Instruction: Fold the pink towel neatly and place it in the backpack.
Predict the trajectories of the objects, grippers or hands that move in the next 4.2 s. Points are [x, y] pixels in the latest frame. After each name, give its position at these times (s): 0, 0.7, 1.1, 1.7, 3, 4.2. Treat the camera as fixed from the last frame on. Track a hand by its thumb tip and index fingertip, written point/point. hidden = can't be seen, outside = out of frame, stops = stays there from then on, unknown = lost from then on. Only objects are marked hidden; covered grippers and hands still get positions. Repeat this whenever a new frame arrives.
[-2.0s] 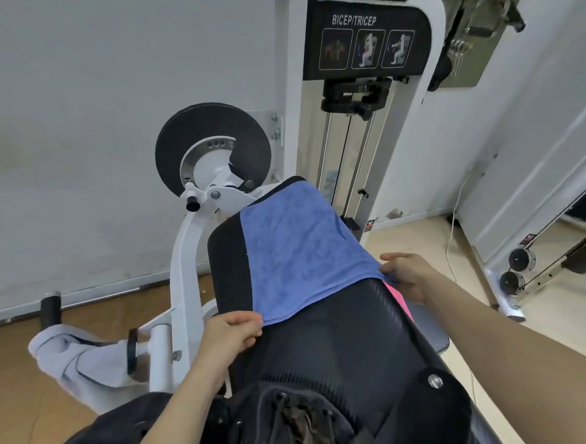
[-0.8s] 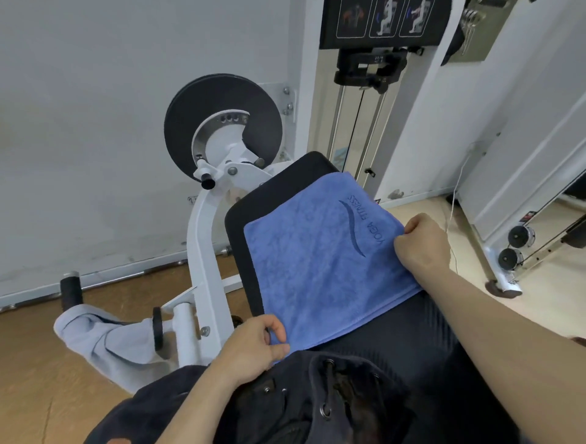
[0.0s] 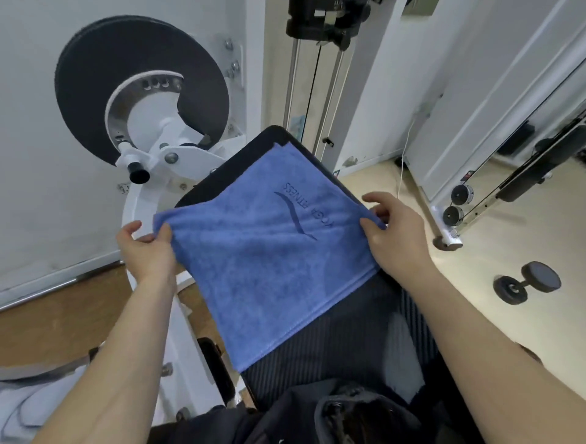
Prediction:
blue towel: [270, 252] [276, 246] [274, 253] [276, 256] [285, 260] [286, 149]
left hand: [166, 228]/[144, 224] [273, 342]/[275, 338] [257, 375]/[278, 356] [255, 277]/[272, 274] [277, 150]/[284, 151] [155, 220]/[158, 200]
right hand: [367, 219]/[363, 198] [369, 221]/[373, 224] [378, 235]/[375, 235] [328, 198]/[342, 196] [320, 200]/[335, 183] [411, 151]/[388, 138]

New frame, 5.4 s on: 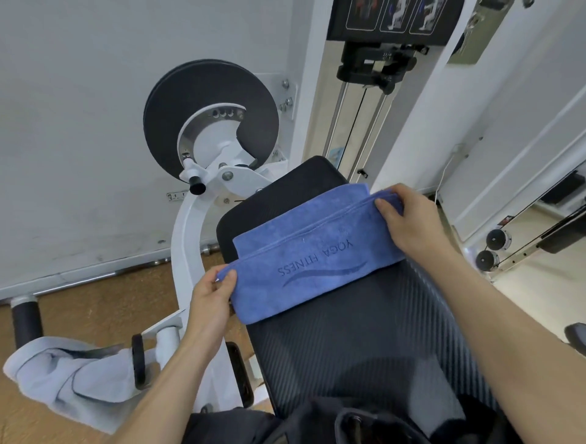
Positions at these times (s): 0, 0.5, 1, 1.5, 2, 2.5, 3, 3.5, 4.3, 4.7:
blue towel: [313, 254] [305, 240] [313, 241] [290, 268] [308, 253] [257, 288] [285, 257] [289, 259] [291, 270] [298, 293]
left hand: [232, 269]/[241, 265] [234, 235]/[239, 243] [247, 242]/[236, 243] [227, 284]/[207, 282] [248, 308]/[232, 289] [210, 305]/[196, 265] [334, 289]/[324, 239] [304, 299]/[305, 280] [318, 324]/[318, 277] [295, 410]/[321, 315]
right hand: [381, 200]/[380, 201] [360, 178]/[369, 185] [362, 180]/[373, 196] [345, 200]/[347, 190] [262, 290]/[263, 269] [266, 291]/[269, 267] [308, 237]/[319, 260] [307, 250]/[321, 264] [329, 272]/[340, 274] [328, 279]/[329, 264]

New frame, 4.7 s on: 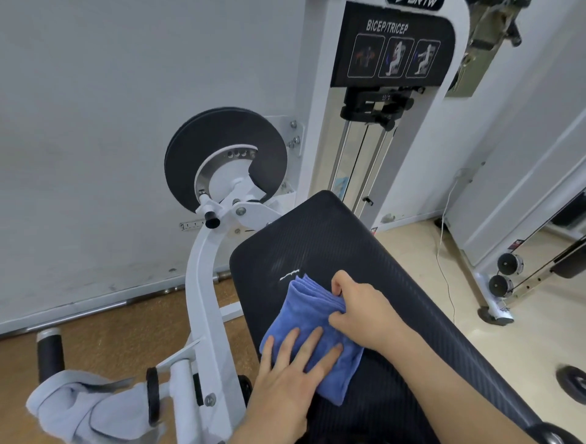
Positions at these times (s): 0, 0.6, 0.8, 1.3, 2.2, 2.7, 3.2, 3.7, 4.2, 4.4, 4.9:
blue towel: [309, 325] [314, 338] [315, 350] [299, 330] [298, 310] [326, 428] outside outside outside outside outside
left hand: outside/[333, 347] [315, 388]/[326, 354] [299, 406]/[313, 362] [269, 326]/[264, 326] [279, 322]/[274, 323] outside/[289, 376] outside outside outside outside outside
right hand: [338, 311]/[339, 296] [337, 401]/[323, 364] [349, 378]/[334, 360] [322, 298]/[328, 286] [308, 291]/[312, 291] [325, 415]/[316, 398] outside outside outside outside outside

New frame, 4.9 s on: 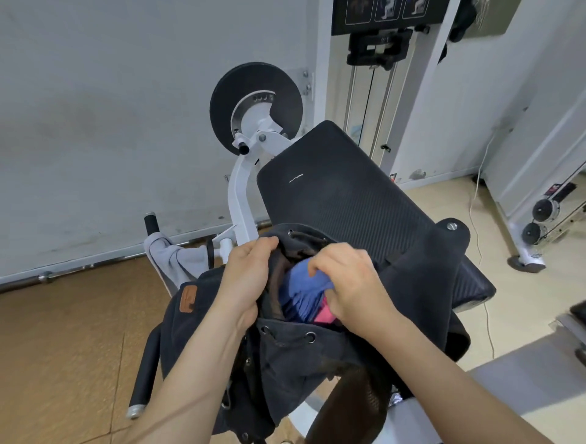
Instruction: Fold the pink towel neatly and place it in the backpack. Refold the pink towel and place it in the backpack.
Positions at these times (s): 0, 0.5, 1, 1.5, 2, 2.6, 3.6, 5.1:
blue towel: [304, 291] [286, 264] [318, 276] hidden hidden hidden hidden hidden
black backpack: [293, 341] [288, 335] [293, 345] [297, 334] [307, 342] stops
pink towel: [440, 311] [440, 311] [440, 311] [440, 311] [440, 311] [440, 311] [419, 247] [401, 208]
left hand: [277, 239]/[286, 251] [265, 222]/[279, 227] [289, 262]/[288, 272] [339, 306]/[339, 297] outside outside [471, 274]/[461, 270] [414, 194]/[411, 193]
right hand: [338, 290]/[314, 276] [297, 273]/[293, 272] [319, 317]/[313, 295] [352, 327]/[355, 327] outside outside [455, 251]/[436, 248] [416, 152]/[404, 168]

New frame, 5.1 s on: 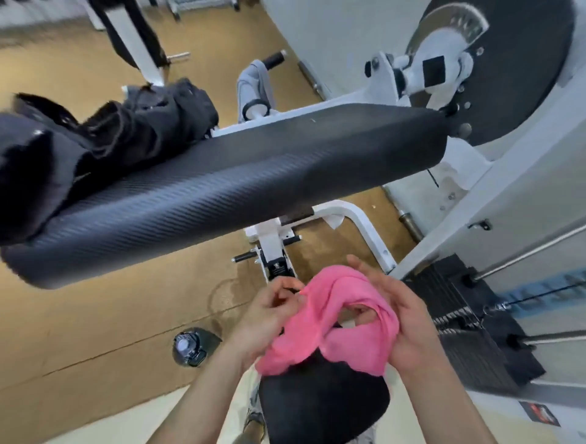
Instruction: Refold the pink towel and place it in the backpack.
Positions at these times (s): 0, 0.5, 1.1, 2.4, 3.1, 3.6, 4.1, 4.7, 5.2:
pink towel: [331, 316] [395, 358] [238, 412] [276, 191] [293, 184] [266, 209] [251, 200] [257, 207] [271, 201]
left hand: [305, 298]/[309, 292] [413, 383]/[383, 330] unknown
right hand: [370, 272]/[342, 261] [487, 389]/[398, 336] outside [340, 106]/[331, 121] [255, 132]/[230, 141] [201, 120]/[197, 117] [263, 120]/[270, 124] [307, 109]/[291, 103] [305, 97]/[295, 93]

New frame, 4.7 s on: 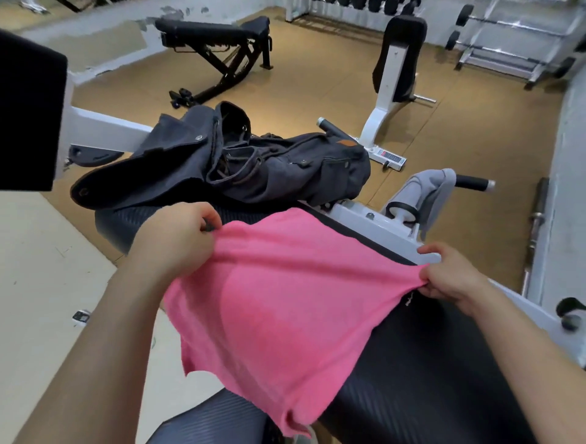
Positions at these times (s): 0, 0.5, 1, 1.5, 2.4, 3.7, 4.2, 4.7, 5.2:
pink towel: [288, 307] [320, 305] [315, 317] [287, 317] [276, 364] [294, 362] outside outside [339, 285]
left hand: [204, 231]/[222, 228] [286, 204]/[286, 202] [340, 243]/[348, 239] [352, 434]/[335, 402] outside [172, 397]/[175, 407] outside outside [288, 188]/[287, 198]
right hand: [426, 277]/[417, 255] [436, 264]/[431, 251] [431, 266]/[446, 253] [382, 383]/[351, 375] [360, 400]/[390, 439] outside outside unknown

